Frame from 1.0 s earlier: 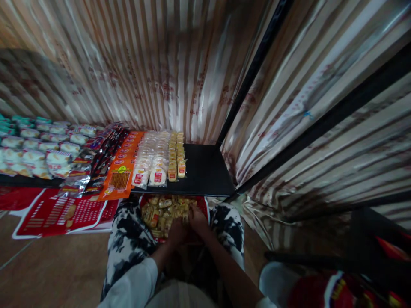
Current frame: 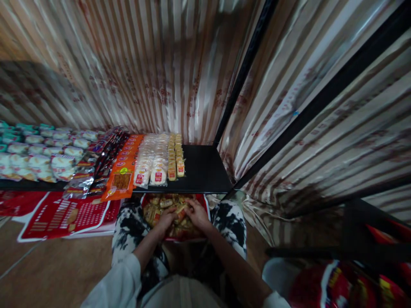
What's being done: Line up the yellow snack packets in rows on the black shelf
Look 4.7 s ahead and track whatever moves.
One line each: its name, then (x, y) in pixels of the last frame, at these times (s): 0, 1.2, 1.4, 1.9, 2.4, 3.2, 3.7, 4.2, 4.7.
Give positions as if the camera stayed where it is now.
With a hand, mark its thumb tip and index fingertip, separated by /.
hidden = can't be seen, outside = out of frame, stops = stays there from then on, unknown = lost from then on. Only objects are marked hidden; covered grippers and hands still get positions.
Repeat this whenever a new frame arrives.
yellow snack packet: (182, 212) (185, 187) (186, 179) (183, 173) stops
left hand: (178, 217)/(181, 210) (181, 187)/(179, 182) (182, 185)/(181, 180) (182, 187)/(185, 180) (176, 187)/(180, 179) (180, 186)/(183, 178) (178, 182)/(178, 174) stops
right hand: (187, 210)/(184, 201) (187, 191)/(185, 187) (187, 183)/(185, 178) (186, 177)/(185, 171) (185, 176)/(185, 168) stops

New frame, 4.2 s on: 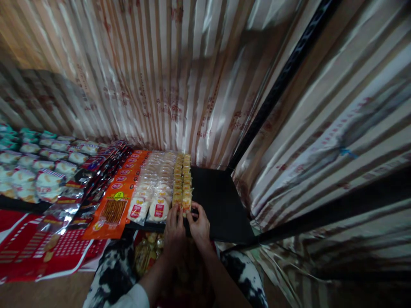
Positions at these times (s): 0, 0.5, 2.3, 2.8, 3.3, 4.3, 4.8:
right hand: (189, 211)/(190, 205) (190, 210)/(192, 203) (175, 162)/(174, 164) (173, 159)/(174, 162) (175, 154)/(176, 156) (189, 208)/(191, 199) (188, 205)/(191, 199)

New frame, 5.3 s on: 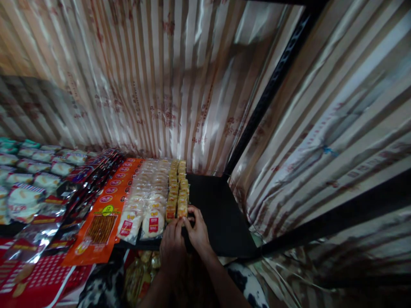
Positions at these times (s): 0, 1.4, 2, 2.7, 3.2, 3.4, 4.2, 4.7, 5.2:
right hand: (186, 218)/(186, 211) (190, 197)/(187, 192) (188, 190)/(186, 184) (177, 178)/(175, 173) (175, 171)/(179, 166) (174, 169)/(179, 165) (186, 162)/(186, 161) (198, 202)/(193, 195) unknown

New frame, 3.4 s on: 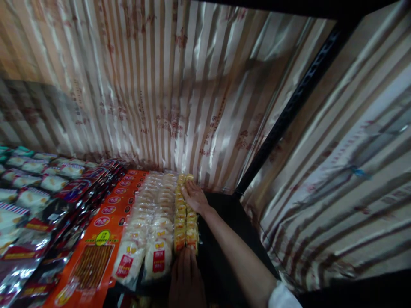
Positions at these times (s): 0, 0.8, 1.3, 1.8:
right hand: (182, 186)/(187, 180) (196, 179)/(194, 176) (212, 231)/(204, 219) unknown

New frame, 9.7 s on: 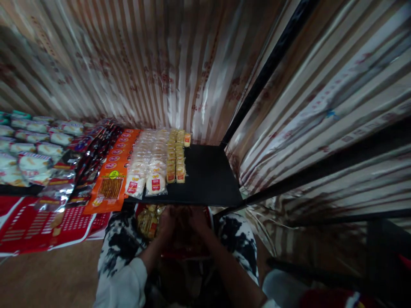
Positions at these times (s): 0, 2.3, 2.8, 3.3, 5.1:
right hand: (190, 212)/(185, 206) (192, 147)/(190, 146) (190, 147)/(191, 146) unknown

